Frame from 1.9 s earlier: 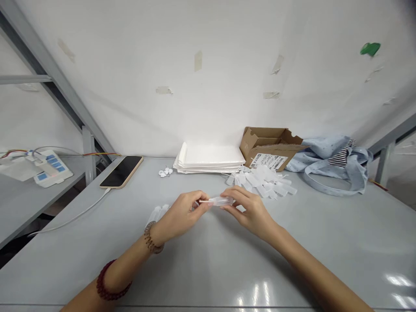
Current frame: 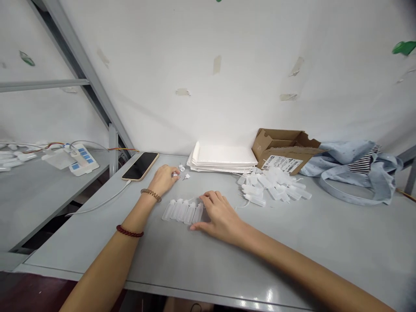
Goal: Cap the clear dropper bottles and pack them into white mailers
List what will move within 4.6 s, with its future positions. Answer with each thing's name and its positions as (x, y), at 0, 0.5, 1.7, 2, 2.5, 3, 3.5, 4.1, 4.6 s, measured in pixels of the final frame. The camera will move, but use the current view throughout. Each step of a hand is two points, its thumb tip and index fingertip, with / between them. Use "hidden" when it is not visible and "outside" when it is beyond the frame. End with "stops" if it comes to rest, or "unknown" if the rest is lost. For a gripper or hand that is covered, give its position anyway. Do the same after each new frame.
clear dropper bottle: (198, 214) (200, 214) (223, 206) (224, 206) (228, 202) (228, 205) (227, 208) (223, 212) (224, 205)
white nozzle cap: (175, 174) (177, 179) (222, 190) (223, 188) (225, 191) (224, 189) (222, 193) (219, 198) (216, 200)
left hand: (179, 176)/(181, 174) (179, 180)/(180, 178) (224, 186)/(221, 189) (223, 186)/(220, 188) (227, 190)/(222, 185) (224, 187)/(224, 185) (224, 190)/(225, 189) (223, 195)/(223, 189) (222, 191)/(210, 204)
right hand: (191, 228)/(198, 204) (196, 225)/(196, 206) (226, 215)/(221, 197) (227, 210)/(223, 195) (228, 208)/(232, 193) (230, 207)/(223, 194) (230, 209)/(220, 203) (224, 214)/(217, 211) (230, 213)/(222, 201)

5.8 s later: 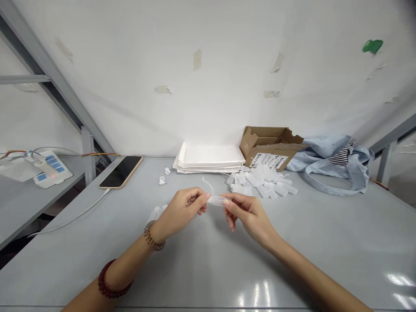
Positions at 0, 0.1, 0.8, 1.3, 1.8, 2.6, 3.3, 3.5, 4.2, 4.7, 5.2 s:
clear dropper bottle: (217, 200) (224, 188) (215, 186) stops
clear dropper bottle: hidden hidden (177, 219) (177, 219) (179, 219) (208, 208) (209, 210) (209, 209) (207, 199) (211, 200) (217, 204)
white nozzle cap: (207, 198) (217, 186) (222, 182) stops
white nozzle cap: hidden hidden (163, 181) (162, 183) (162, 187) (197, 184) (204, 191) (203, 191) (200, 190) (201, 195) (204, 200)
left hand: (210, 194)/(208, 207) (207, 189)/(206, 200) (164, 173)/(165, 175) (164, 184)/(165, 184) (160, 190)/(163, 188) (200, 184)/(199, 186) (204, 187)/(205, 182) (204, 189)/(206, 183) (200, 187)/(200, 180) (204, 194)/(205, 189) (202, 201)/(211, 198)
right hand: (225, 198)/(217, 201) (236, 187)/(229, 191) (249, 177)/(250, 181) (233, 193)/(231, 196) (169, 236)/(176, 209) (203, 219)/(199, 189) (206, 225)/(201, 195) (207, 223)/(199, 204) (214, 211)/(201, 206) (220, 207)/(210, 208) (216, 195)/(214, 203)

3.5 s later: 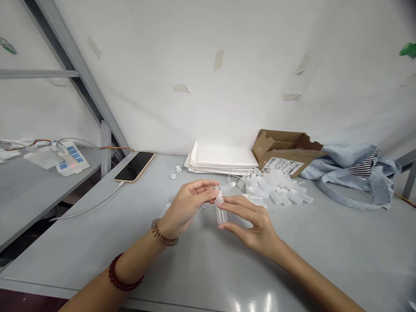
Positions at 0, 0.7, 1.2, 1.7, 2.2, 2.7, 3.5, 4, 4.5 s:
clear dropper bottle: (221, 211) (218, 200) (223, 201) (229, 206) stops
white nozzle cap: (218, 192) (214, 190) (215, 195) (218, 201) (218, 201) (220, 201) (222, 197) (222, 199) (221, 201)
left hand: (219, 189)/(220, 184) (215, 187)/(214, 181) (218, 195)/(219, 190) (217, 202)/(226, 199) (219, 201)/(225, 202) (222, 208)/(231, 196) (224, 196)/(217, 207) (224, 197)/(225, 202) (224, 194)/(212, 215)
right hand: (221, 225)/(216, 205) (227, 214)/(215, 207) (233, 210)/(224, 210) (230, 197)/(228, 205) (231, 198)/(229, 203) (230, 198)/(236, 208) (235, 193)/(235, 202) (235, 195)/(237, 202) (233, 209)/(227, 201)

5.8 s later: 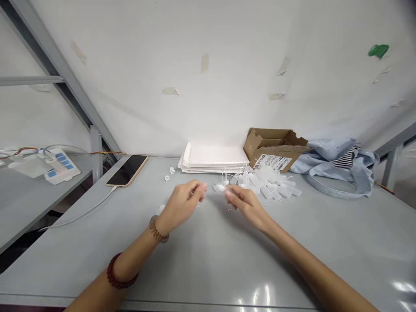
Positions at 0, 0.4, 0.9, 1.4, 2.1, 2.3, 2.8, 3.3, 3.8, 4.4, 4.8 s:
clear dropper bottle: hidden (175, 215) (175, 215) (175, 215) (178, 214) (181, 213) (214, 206) (214, 206) (212, 206) (218, 205) (218, 206)
white nozzle cap: (216, 187) hidden hidden hidden (229, 184) stops
white nozzle cap: (167, 178) (167, 178) (166, 176) (167, 180) (167, 178) (167, 177) (206, 189) (207, 191) (206, 191) (212, 192) (213, 192)
left hand: (204, 184)/(203, 197) (165, 171)/(164, 174) (168, 178)/(169, 175) (168, 180)/(169, 180) (169, 183)/(170, 184) (174, 182)/(175, 182) (209, 188)/(207, 187) (209, 188)/(207, 188) (209, 190)/(210, 191) (212, 192)/(214, 189) (213, 193)/(217, 191)
right hand: (227, 192)/(224, 198) (233, 184)/(230, 185) (235, 190)/(227, 188) (217, 195)/(223, 196) (165, 232)/(174, 208) (173, 228)/(176, 203) (209, 218)/(207, 191) (212, 215)/(207, 198) (215, 217)/(206, 202) (221, 200)/(218, 213) (222, 202)/(216, 212)

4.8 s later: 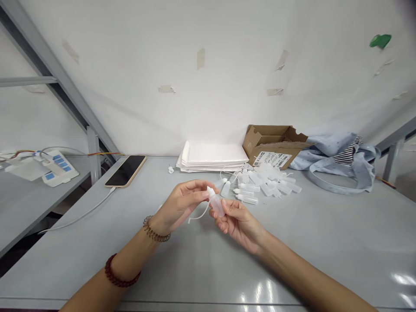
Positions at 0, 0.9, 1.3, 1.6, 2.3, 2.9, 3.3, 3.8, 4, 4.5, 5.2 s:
clear dropper bottle: (217, 205) (215, 204) (214, 204) (216, 204) (217, 205) (214, 201) (216, 202) (221, 209) (217, 208) (250, 175) hidden
white nozzle cap: (211, 192) (209, 191) (208, 195) (208, 196) (211, 202) (209, 198) (211, 199) (214, 203) (213, 203) hidden hidden
left hand: (211, 192)/(215, 190) (210, 191)/(210, 182) (212, 193)/(210, 199) (212, 195)/(211, 199) (215, 197)/(208, 211) (211, 193)/(203, 209) (214, 195)/(203, 209) (215, 198)/(211, 211) (216, 196)/(209, 210) (199, 181)/(195, 191) (171, 175)/(176, 169)
right hand: (220, 201)/(214, 211) (219, 199)/(214, 211) (215, 201)/(213, 212) (219, 197)/(213, 212) (222, 197)/(224, 217) (220, 202)/(217, 212) (220, 202)/(224, 219) (221, 197)/(215, 216) (216, 206)/(218, 222) (248, 175)/(258, 188) (238, 183)/(236, 185)

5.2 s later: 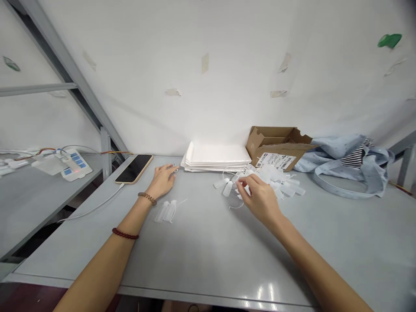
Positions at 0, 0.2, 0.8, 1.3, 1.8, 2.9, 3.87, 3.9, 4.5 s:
clear dropper bottle: (171, 211) (171, 211) (173, 211) (173, 210) (205, 203) (206, 194) (212, 197) (211, 197) (210, 200)
white nozzle cap: (176, 170) (174, 172) (171, 178) (170, 180) (200, 181) (203, 184) (205, 184) stops
left hand: (175, 174)/(180, 168) (177, 175)/(180, 169) (172, 179)/(174, 177) (170, 181)/(171, 180) (200, 178)/(205, 175) (203, 180)/(201, 180) (205, 184)/(204, 177) (205, 184)/(205, 177) (207, 187)/(211, 184)
right hand: (239, 182)/(238, 185) (223, 200)/(221, 202) (165, 227)/(174, 199) (167, 224)/(172, 202) (205, 213)/(200, 188) (218, 206)/(199, 198) (213, 197)/(217, 193) (214, 197)/(217, 193) (213, 201)/(217, 195)

